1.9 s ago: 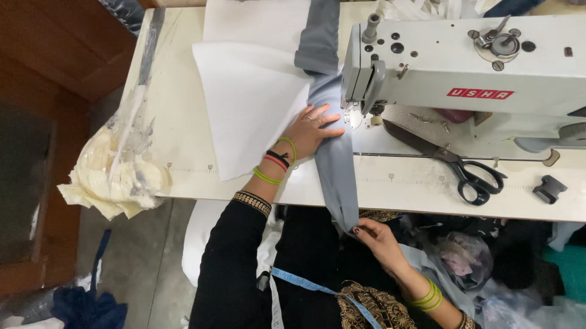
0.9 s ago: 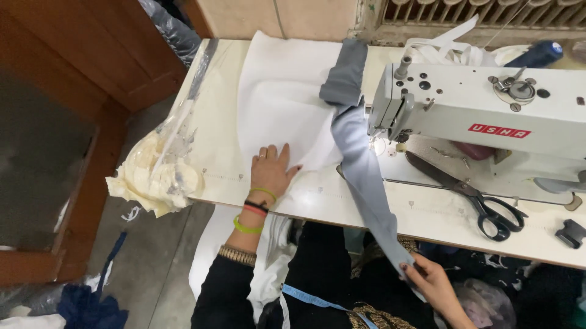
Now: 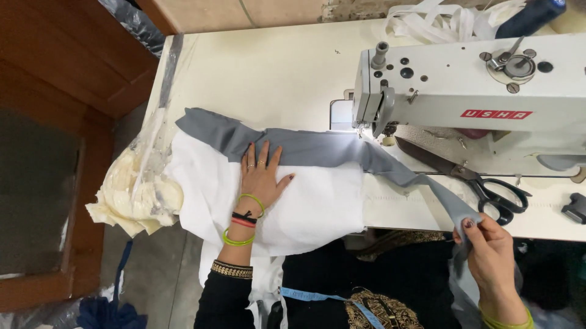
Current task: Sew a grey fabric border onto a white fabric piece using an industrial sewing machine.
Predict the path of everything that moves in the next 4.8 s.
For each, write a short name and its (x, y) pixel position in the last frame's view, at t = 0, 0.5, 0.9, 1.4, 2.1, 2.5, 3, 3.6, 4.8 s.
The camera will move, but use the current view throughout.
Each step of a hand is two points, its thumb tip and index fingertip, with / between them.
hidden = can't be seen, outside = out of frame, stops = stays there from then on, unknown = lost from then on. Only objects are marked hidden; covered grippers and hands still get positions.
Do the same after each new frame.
white fabric piece: (279, 201) (264, 198) (260, 195) (255, 191) (255, 196) (255, 195) (254, 197) stops
long grey fabric strip: (343, 149) (342, 150) (347, 154) (341, 158) (340, 164) (342, 166) (343, 171) (345, 176) (329, 179)
left hand: (292, 174)/(278, 147) (351, 166)/(352, 154) (319, 133)/(328, 133) (332, 137)/(340, 134) (336, 148)/(347, 136) (338, 148)/(348, 136) (353, 164)/(355, 141) (348, 166)/(350, 148) (318, 236)/(316, 245)
right hand: (467, 221)/(462, 224) (470, 221)/(465, 222) (379, 272)/(384, 267) (342, 263)/(349, 258) (345, 199)/(342, 182) (363, 180)/(379, 150) (366, 255)/(355, 237) (367, 258)/(358, 243) (334, 260)/(345, 254)

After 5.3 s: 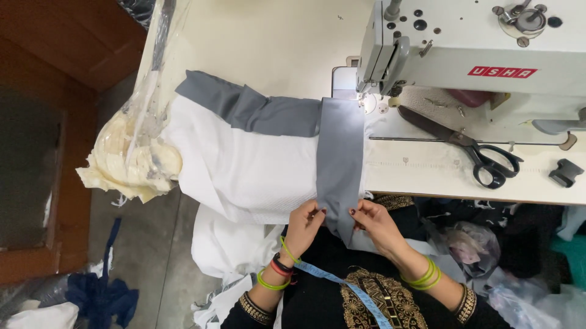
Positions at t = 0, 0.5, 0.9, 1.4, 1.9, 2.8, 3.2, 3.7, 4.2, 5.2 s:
white fabric piece: (255, 167) (254, 171) (254, 169) (253, 154) (252, 137) (261, 141) (260, 140) stops
long grey fabric strip: (340, 146) (341, 146) (341, 142) (340, 127) (338, 105) (342, 119) (342, 118) (343, 121) stops
left hand: (324, 210)/(315, 218) (353, 202)/(355, 185) (348, 212)/(358, 187) (352, 187)/(359, 160) (353, 156)/(358, 131) (340, 209)/(336, 204) (344, 209)/(336, 204) (331, 206)/(336, 212) (332, 207)/(330, 209) (310, 176)/(295, 148)
right hand: (352, 211)/(351, 215) (356, 219)/(355, 221) (355, 239)/(350, 227) (358, 238)/(353, 224) (376, 227)/(377, 217) (365, 245)/(365, 230) (342, 256)/(348, 239) (358, 214)/(359, 221) (367, 216)/(372, 222) (370, 220)/(372, 223)

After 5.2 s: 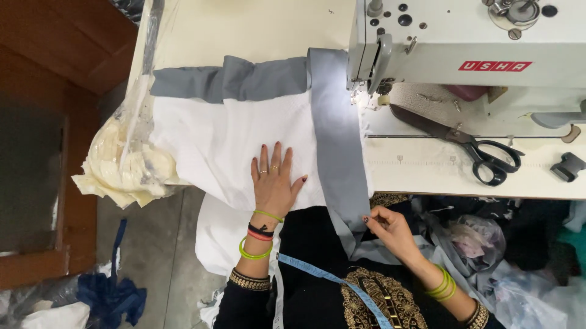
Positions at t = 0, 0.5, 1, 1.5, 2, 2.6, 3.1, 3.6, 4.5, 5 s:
white fabric piece: (249, 142) (248, 138) (248, 140) (249, 141) (248, 134) (240, 111) (241, 106) (237, 101) (234, 86) (233, 87)
long grey fabric strip: (336, 123) (335, 123) (337, 123) (335, 125) (334, 114) (333, 93) (335, 92) (332, 86) (328, 63) (326, 63)
left hand: (305, 177)/(288, 149) (297, 171)/(285, 144) (320, 173)/(320, 153) (340, 204)/(354, 182) (347, 190)/(357, 162) (348, 152)/(357, 126) (342, 159)/(353, 147) (331, 148)/(352, 141) (324, 109)/(347, 103) (325, 109)/(346, 104)
right hand: (366, 221)/(368, 223) (362, 220)/(365, 223) (361, 221)/(365, 225) (360, 232)/(359, 232) (370, 224)/(364, 218) (368, 223)/(377, 200) (361, 228)/(362, 231) (365, 231)/(364, 224) (376, 223)/(376, 221) (374, 223)/(374, 221)

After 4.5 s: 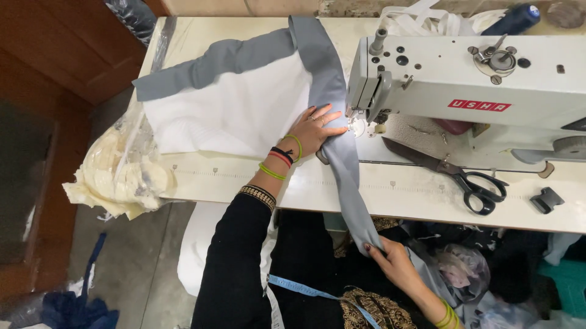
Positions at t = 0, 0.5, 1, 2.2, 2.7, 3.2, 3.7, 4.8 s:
white fabric piece: (238, 108) (237, 108) (236, 108) (310, 204) (297, 202) (297, 195) (289, 195) (282, 197)
long grey fabric strip: (329, 93) (327, 93) (325, 93) (329, 140) (328, 141) (331, 138) (335, 151) (332, 155)
left hand: (323, 135)/(344, 131) (323, 135)/(343, 132) (323, 136)/(342, 130) (284, 185)/(267, 160) (314, 162)/(318, 142) (315, 126)/(324, 126) (312, 120)/(319, 115) (323, 128)/(324, 117)
right hand: (368, 248)/(368, 246) (366, 247)/(366, 245) (367, 254)/(367, 244) (472, 221)/(469, 218) (477, 222)/(474, 220) (434, 269)/(444, 267) (333, 274)/(355, 268) (317, 273)/(336, 265)

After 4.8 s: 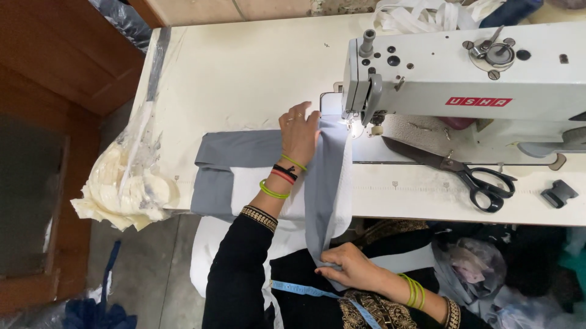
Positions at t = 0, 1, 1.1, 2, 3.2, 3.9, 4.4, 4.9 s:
white fabric piece: (279, 199) (269, 199) (269, 199) (271, 200) (266, 184) (274, 190) (282, 213) (270, 211)
long grey fabric strip: (327, 155) (330, 171) (331, 171) (330, 163) (324, 145) (322, 152) (320, 159) (318, 154)
left hand: (317, 128)/(317, 117) (352, 161)/(347, 134) (353, 161)/(347, 133) (352, 188)/(349, 162) (331, 167)/(335, 150) (290, 233)/(288, 222) (330, 276)/(333, 269) (247, 184)/(228, 164)
right hand: (317, 274)/(336, 265) (334, 277)/(353, 273) (337, 277)/(355, 273) (341, 290)/(351, 286) (346, 268)/(348, 260) (375, 261)/(369, 255) (347, 302)/(336, 293) (338, 289)/(322, 266)

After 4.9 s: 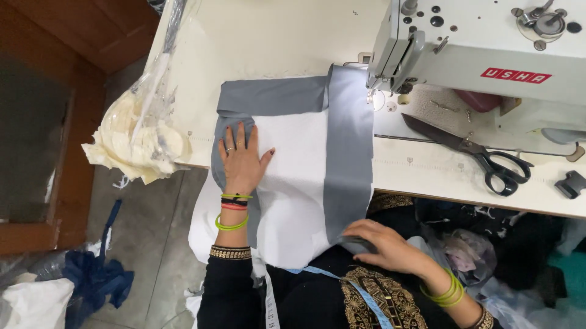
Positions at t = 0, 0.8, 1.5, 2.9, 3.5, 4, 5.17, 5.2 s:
white fabric piece: (291, 178) (297, 172) (293, 170) (294, 140) (305, 140) (298, 144) (297, 140) (297, 139)
long grey fabric strip: (350, 123) (356, 126) (352, 127) (352, 91) (361, 96) (354, 101) stops
left hand: (271, 149)/(253, 127) (367, 182)/(371, 171) (355, 200)/(369, 179) (358, 141)/(365, 121) (355, 218)/(354, 201) (334, 255)/(337, 244) (344, 205)/(342, 202) (344, 205)/(343, 204)
right hand: (358, 258)/(344, 235) (376, 209)/(377, 206) (365, 230)/(363, 225) (391, 226)/(397, 219) (374, 251)/(379, 245) (378, 223)/(376, 218) (369, 208)/(371, 210) (370, 207)/(375, 213)

